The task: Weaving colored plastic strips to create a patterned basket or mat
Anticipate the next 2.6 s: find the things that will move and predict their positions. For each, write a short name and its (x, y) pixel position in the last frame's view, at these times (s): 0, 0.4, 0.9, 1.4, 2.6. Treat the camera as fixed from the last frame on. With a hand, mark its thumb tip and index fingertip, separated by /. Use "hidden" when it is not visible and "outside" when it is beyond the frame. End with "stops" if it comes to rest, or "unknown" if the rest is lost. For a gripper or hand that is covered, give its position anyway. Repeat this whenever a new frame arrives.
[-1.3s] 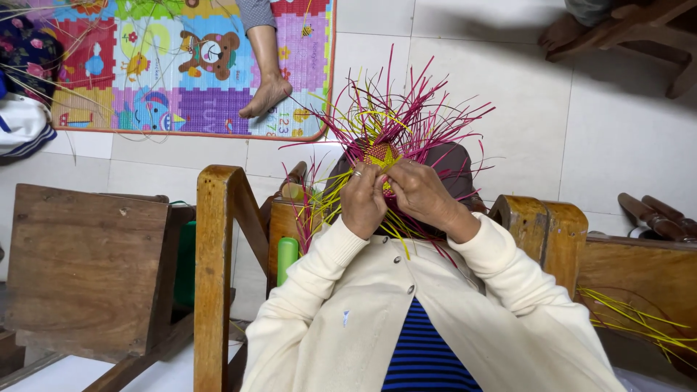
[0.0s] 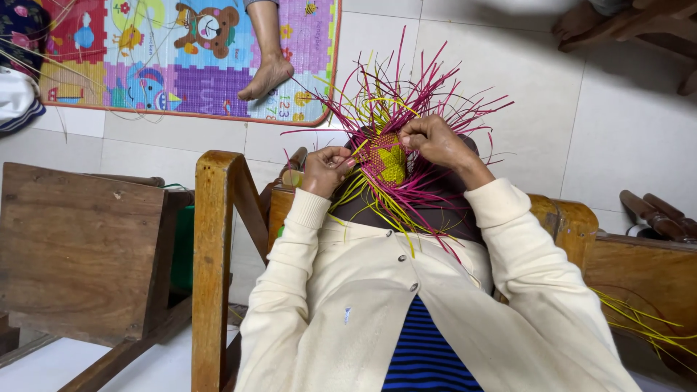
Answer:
left hand: (357, 163)/(351, 154) (357, 167)/(350, 156) (357, 165)/(348, 157) (361, 165)/(354, 158) (357, 169)/(364, 175)
right hand: (401, 140)/(399, 142) (408, 136)/(405, 138) (413, 134)/(409, 138) stops

